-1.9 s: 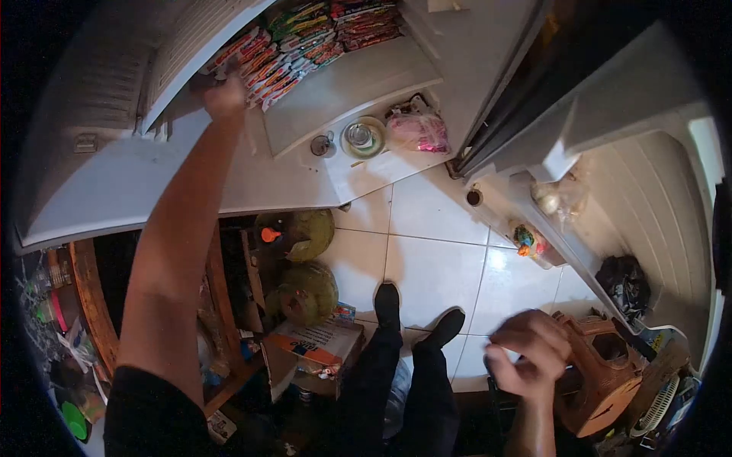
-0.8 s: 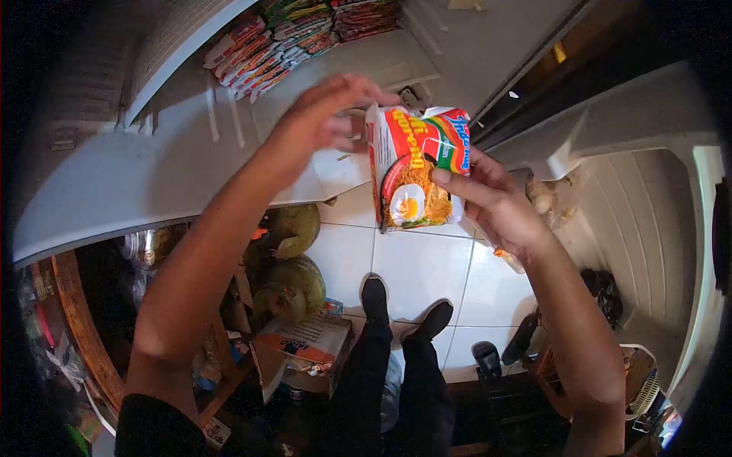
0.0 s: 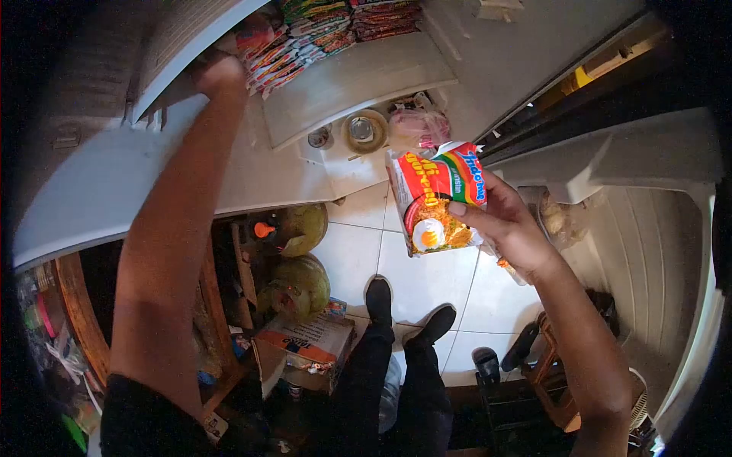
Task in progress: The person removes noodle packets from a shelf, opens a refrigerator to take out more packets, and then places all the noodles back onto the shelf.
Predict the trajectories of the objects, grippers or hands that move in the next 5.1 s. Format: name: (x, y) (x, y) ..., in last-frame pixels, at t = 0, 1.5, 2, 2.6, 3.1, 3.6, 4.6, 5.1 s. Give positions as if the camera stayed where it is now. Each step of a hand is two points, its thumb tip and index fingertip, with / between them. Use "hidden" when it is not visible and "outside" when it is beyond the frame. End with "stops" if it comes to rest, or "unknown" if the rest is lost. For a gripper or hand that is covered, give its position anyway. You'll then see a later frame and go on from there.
grey refrigerator door: (623, 246) (623, 246) (623, 246) (645, 317) outside hidden hidden hidden

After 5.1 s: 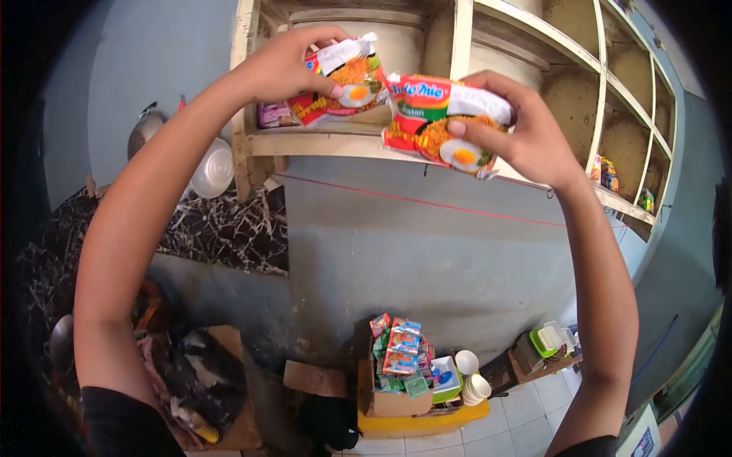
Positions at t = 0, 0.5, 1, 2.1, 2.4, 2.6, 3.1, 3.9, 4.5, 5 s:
red and white Indomie noodle packet: (444, 123) (405, 94) (387, 100) (344, 105) stops
red and white Indomie noodle packet: (340, 82) (349, 92) (339, 109) hidden hidden hidden hidden hidden hidden hidden
left hand: (333, 93)/(348, 50) (351, 91)/(368, 68) (345, 104)/(355, 82) (308, 78)/(304, 72) (307, 80)/(303, 77) (307, 78)/(301, 76) (309, 80)/(302, 80) (323, 76)/(321, 69) (358, 424)/(359, 414) outside
right hand: (455, 127)/(459, 103) (415, 89)/(417, 68) (394, 94)/(393, 80) (356, 108)/(353, 77) (357, 123)/(350, 89) (350, 92)/(374, 71) (350, 113)/(364, 81) (404, 168)/(407, 135) (432, 385)/(420, 372) outside

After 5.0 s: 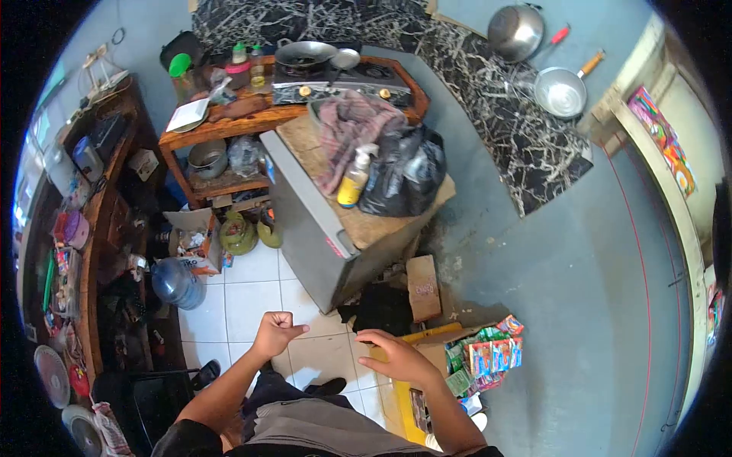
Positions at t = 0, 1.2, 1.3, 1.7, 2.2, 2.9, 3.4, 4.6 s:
grey refrigerator door: (303, 228) (303, 228) (303, 228) (303, 228) (306, 225) (297, 236) (279, 279) (333, 359)
left hand: (307, 328)/(278, 332) (218, 202)/(218, 198) (225, 193)/(225, 189) (256, 157)/(260, 142) (262, 156)/(275, 135) (253, 159)/(255, 155) (207, 233)/(207, 240) (309, 227)/(315, 221)
right hand: (361, 361)/(358, 339) (244, 208)/(254, 194) (249, 195)/(258, 181) (262, 164)/(278, 148) (265, 152)/(288, 148) (253, 158)/(268, 165) (204, 240)/(216, 241) (294, 345)/(302, 357)

